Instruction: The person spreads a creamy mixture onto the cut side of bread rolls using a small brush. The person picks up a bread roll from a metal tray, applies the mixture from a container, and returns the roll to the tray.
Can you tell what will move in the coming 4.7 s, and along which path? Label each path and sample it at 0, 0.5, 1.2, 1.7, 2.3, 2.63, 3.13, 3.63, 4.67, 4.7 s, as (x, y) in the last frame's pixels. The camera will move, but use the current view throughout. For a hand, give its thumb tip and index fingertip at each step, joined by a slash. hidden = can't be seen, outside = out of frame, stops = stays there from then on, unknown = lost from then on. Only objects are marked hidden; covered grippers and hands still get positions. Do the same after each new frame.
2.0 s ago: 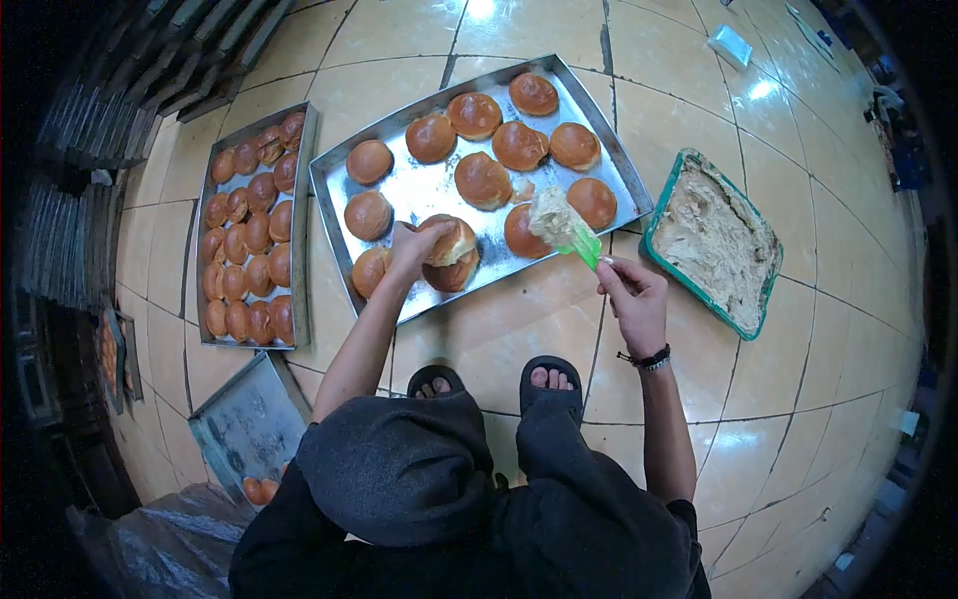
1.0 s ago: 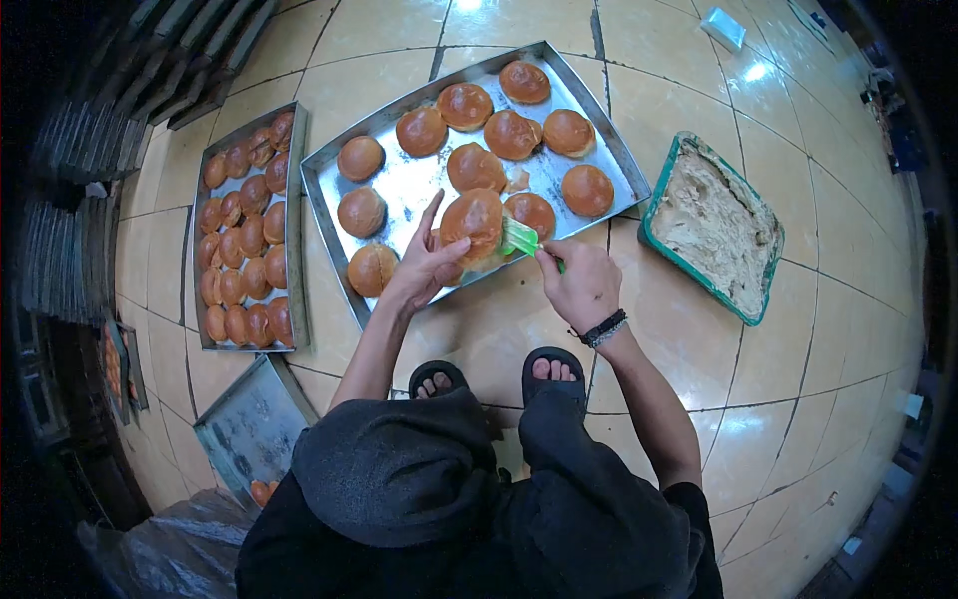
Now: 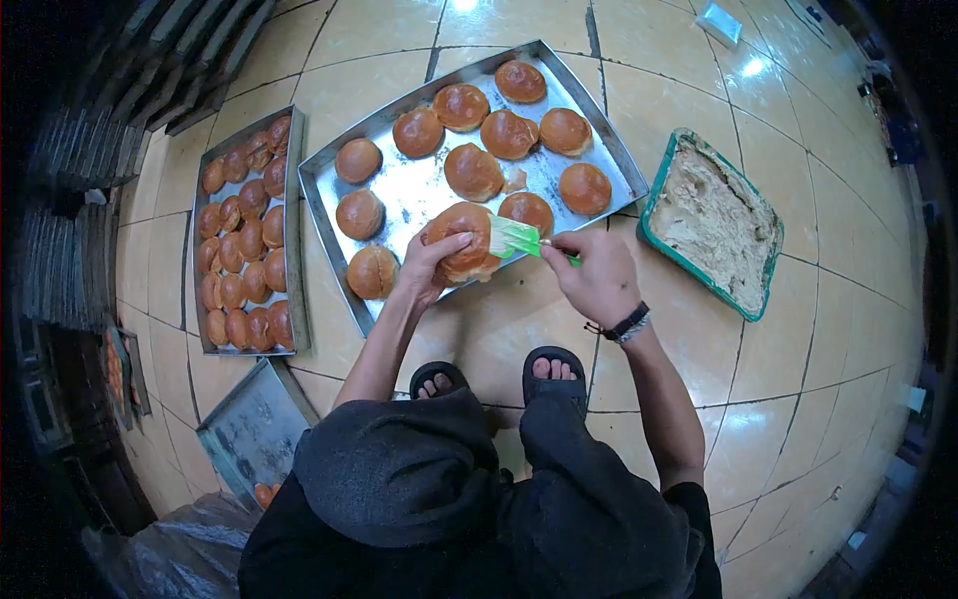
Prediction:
small green brush: (522, 238) (594, 229) (712, 217) (686, 207) (572, 230) (539, 237) (560, 236) (706, 206) (697, 212) (690, 208)
golden bread roll: (463, 243) (406, 193) stops
golden bread roll: (359, 214) (354, 217) (327, 218) (410, 226) (491, 230) (493, 242) (348, 210) stops
golden bread roll: (373, 273) (373, 273) (373, 273) (373, 273) (373, 273) (373, 273) (373, 273) (387, 279) stops
left hand: (468, 237)/(467, 215) (356, 190)/(332, 201) (297, 212)/(322, 197) (375, 227)/(392, 210) (454, 217)/(496, 203) (504, 228)/(504, 219) (315, 206)/(341, 204) (403, 286)/(376, 256) (371, 143)/(361, 154) (369, 140)/(358, 149)
right hand: (550, 251)/(555, 247) (624, 249)/(627, 249) (728, 229)/(732, 235) (697, 222)/(700, 225) (603, 245)/(602, 240) (561, 251)/(568, 250) (591, 251)/(596, 246) (723, 216)/(732, 218) (708, 227)/(707, 232) (707, 225)/(705, 229)

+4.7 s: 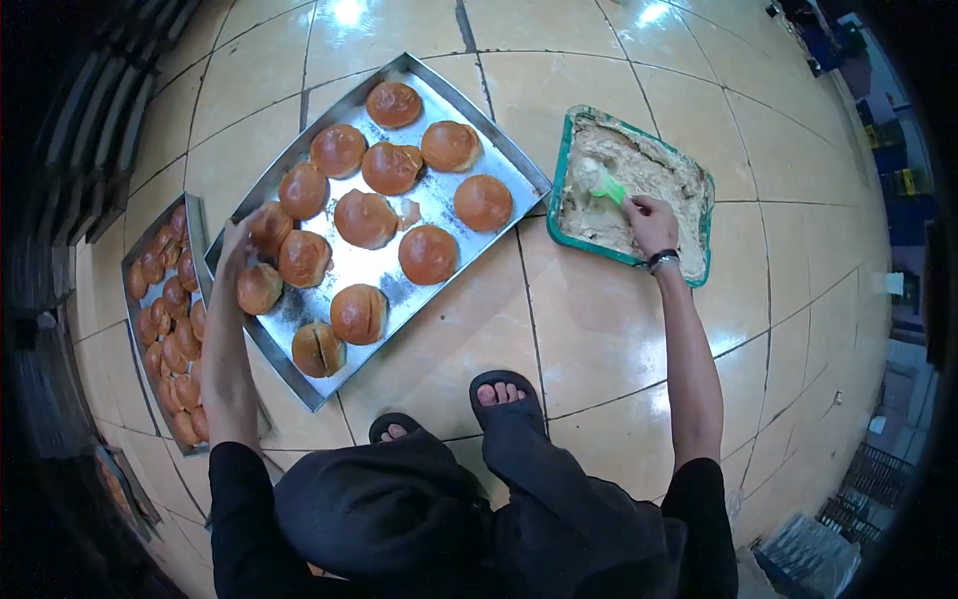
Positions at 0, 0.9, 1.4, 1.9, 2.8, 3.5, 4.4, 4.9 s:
small green brush: (609, 189) (553, 214) (439, 283) (529, 211) (622, 175) (441, 247) (662, 184) (606, 164)
golden bread roll: (268, 228) (364, 249) (404, 282) (252, 228) (260, 230) stops
golden bread roll: (302, 190) (302, 190) (302, 190) (302, 190) (291, 214) (395, 255) (291, 192) (291, 192)
left hand: (268, 209)/(263, 218) (309, 249)/(335, 232) (405, 285)/(396, 262) (238, 225)/(238, 229) (268, 222)/(281, 204) (348, 257)/(380, 232) (336, 143)/(336, 158) (329, 155)/(318, 150)
right hand: (631, 203)/(632, 206) (582, 225)/(580, 219) (461, 286)/(473, 283) (563, 225)/(571, 222) (638, 189)/(642, 190) (477, 253)/(483, 245) (674, 191)/(681, 198) (620, 172)/(626, 177)

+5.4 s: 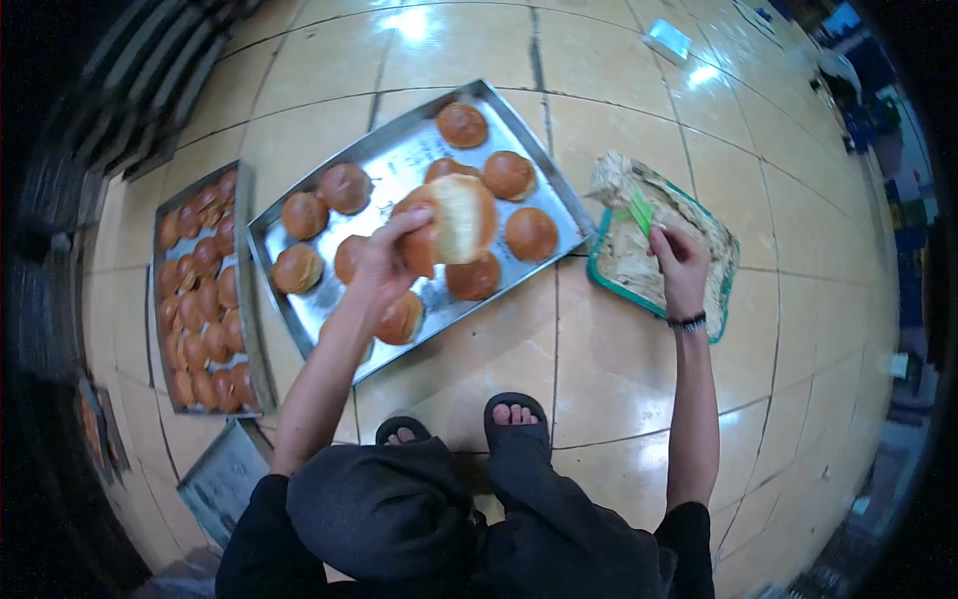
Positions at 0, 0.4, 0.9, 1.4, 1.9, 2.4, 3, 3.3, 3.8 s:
small green brush: (642, 213) (505, 262) (529, 250) (686, 257) (653, 216) (659, 212) (550, 245) (567, 230) (676, 238)
golden bread roll: (446, 222) (439, 260) (415, 242) (383, 152) stops
golden bread roll: (461, 124) (461, 124) (461, 124) (451, 123) (456, 117) (459, 183) (496, 234) (472, 215) (443, 117)
left hand: (416, 214)/(427, 203) (397, 243)/(428, 228) (417, 239)/(413, 226) (437, 126)/(422, 126) (450, 108)/(443, 109) (445, 176)/(451, 166) (491, 234)/(499, 208) (477, 205)/(472, 197) (520, 175)/(473, 150)
right hand: (652, 234)/(649, 232) (543, 274)/(546, 266) (569, 267)/(573, 262) (703, 273)/(706, 278) (663, 228)/(665, 235) (669, 231)/(666, 233) (578, 263)/(582, 262) (600, 250)/(603, 249) (689, 251)/(692, 257)

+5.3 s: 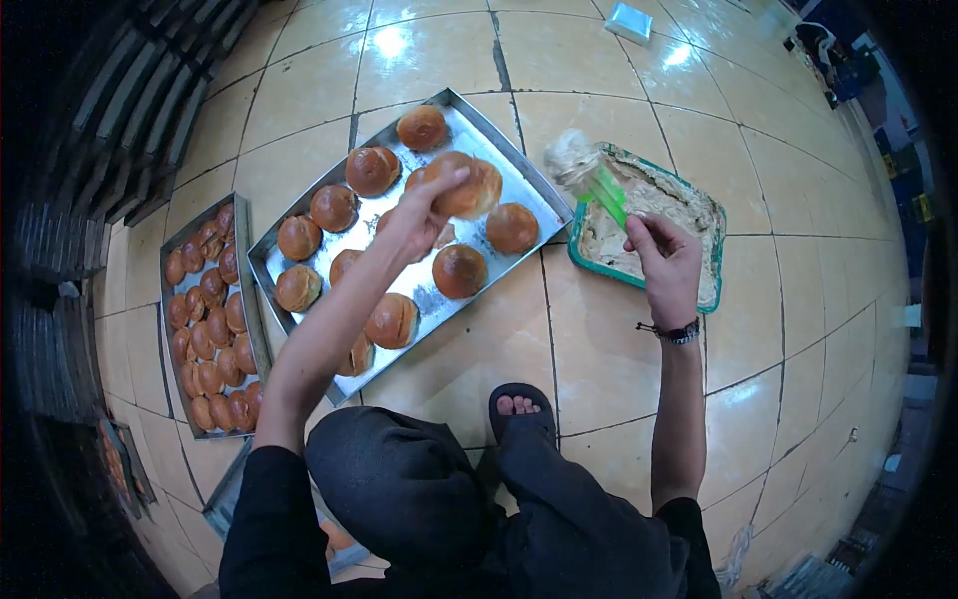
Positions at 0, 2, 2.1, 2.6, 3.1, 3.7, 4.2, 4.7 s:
small green brush: (608, 193) (612, 238) (558, 246) (582, 226) (602, 253) (597, 235) (610, 246) (590, 251)
metal tray packed with rolls: (210, 319) (227, 315) (204, 347) (207, 322) (207, 322) (207, 322) (207, 322) (220, 326)
golden bread roll: (464, 184) (471, 165) stops
left hand: (460, 173)/(467, 172) (245, 392)/(246, 402) (245, 433)/(243, 440) (262, 357)/(243, 358) (364, 152)/(341, 167) (435, 147)/(426, 122) (358, 152)/(347, 160) (246, 403)/(249, 414)
right hand: (631, 225)/(627, 221) (608, 266)/(605, 270) (581, 267)/(578, 270) (600, 248)/(594, 248) (623, 276)/(617, 277) (620, 256)/(616, 255) (627, 268)/(622, 268) (609, 274)/(605, 273)

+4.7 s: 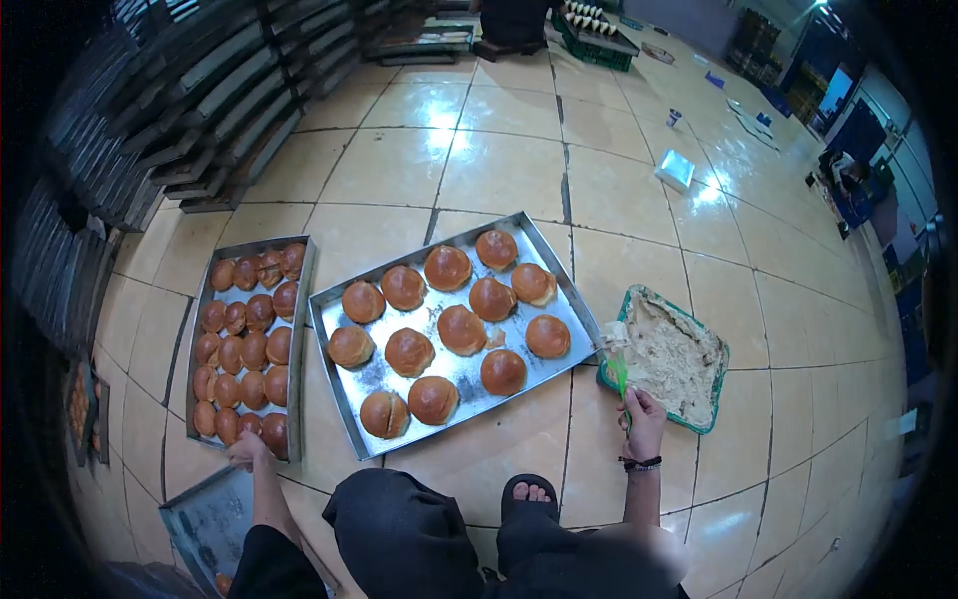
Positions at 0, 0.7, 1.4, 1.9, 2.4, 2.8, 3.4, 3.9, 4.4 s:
small green brush: (618, 373) (649, 375) (651, 366) (654, 372) (632, 388) (581, 389) (548, 402) (492, 414) (520, 400)
metal tray packed with rolls: (249, 347) (254, 342) (228, 316) (388, 314) (447, 320) stops
golden bread roll: (275, 434) (275, 434) (249, 376) (353, 443) (422, 433) (430, 430) (422, 399) (456, 406) (419, 415)
golden bread roll: (278, 385) (278, 385) (261, 328) (398, 384) (465, 389) stops
golden bread roll: (250, 428) (250, 428) (218, 386) (315, 409) (384, 396) stops
left hand: (252, 427)/(250, 438) (250, 431)/(256, 433) (238, 385)/(238, 385) (311, 444)/(312, 418) (395, 418)/(370, 406) (434, 437)/(430, 404) (415, 396)/(424, 379) (445, 409)/(453, 388) (426, 416)/(407, 394)
right hand: (631, 393)/(627, 392) (652, 399)/(647, 399) (663, 389)/(658, 391) (661, 393)/(655, 396) (642, 406)/(637, 406) (595, 409)/(590, 409) (565, 425)/(564, 414) (518, 430)/(520, 425) (550, 415)/(549, 410)

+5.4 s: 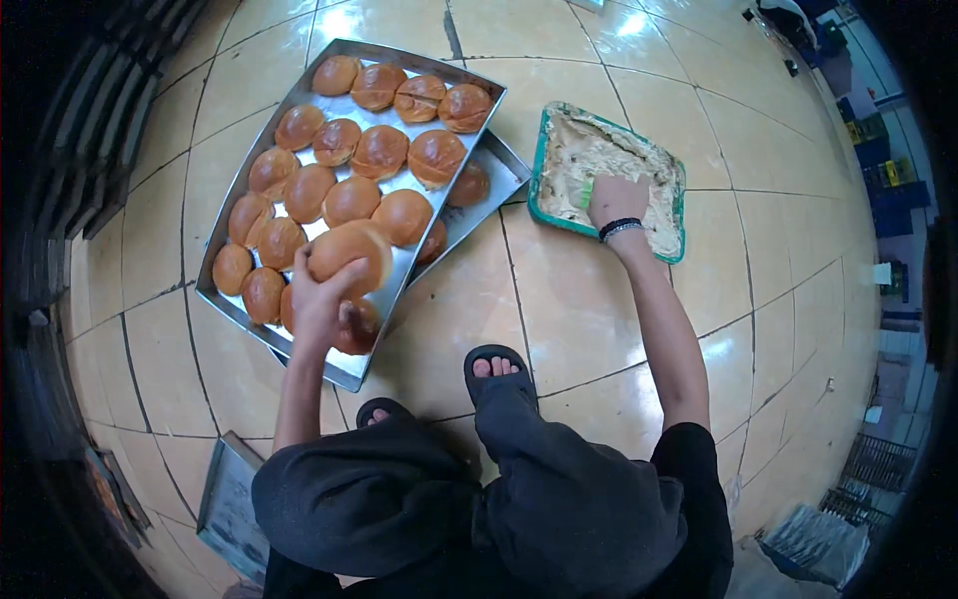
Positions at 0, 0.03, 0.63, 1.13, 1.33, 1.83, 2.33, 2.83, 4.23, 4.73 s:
small green brush: (588, 193) (586, 195) (581, 180) (438, 254) (429, 265) (485, 231) (606, 209) (618, 195) (579, 191) (578, 199)
golden bread roll: (350, 258) (344, 260) (343, 272) (371, 280) (382, 281) (360, 264) (377, 268) stops
golden bread roll: (302, 312) (302, 312) (302, 312) (302, 312) (302, 312) (302, 312) (302, 312) (309, 302) (350, 269) (285, 313)
left hand: (365, 266)/(336, 243) (349, 266)/(330, 242) (307, 273)/(326, 256) (339, 282)/(360, 256) (373, 294)/(376, 260) (373, 265)/(355, 246) (373, 309)/(347, 286) (328, 300)/(285, 307) (364, 291)/(326, 241) (281, 318)/(281, 278)
right hand: (602, 194)/(605, 197) (600, 195)/(602, 197) (590, 191)/(593, 194) (476, 253)/(482, 247) (452, 274)/(464, 270) (517, 240)/(528, 234) (622, 219)/(631, 218) (633, 203)/(641, 207) (589, 208)/(587, 208) (593, 210)/(591, 222)

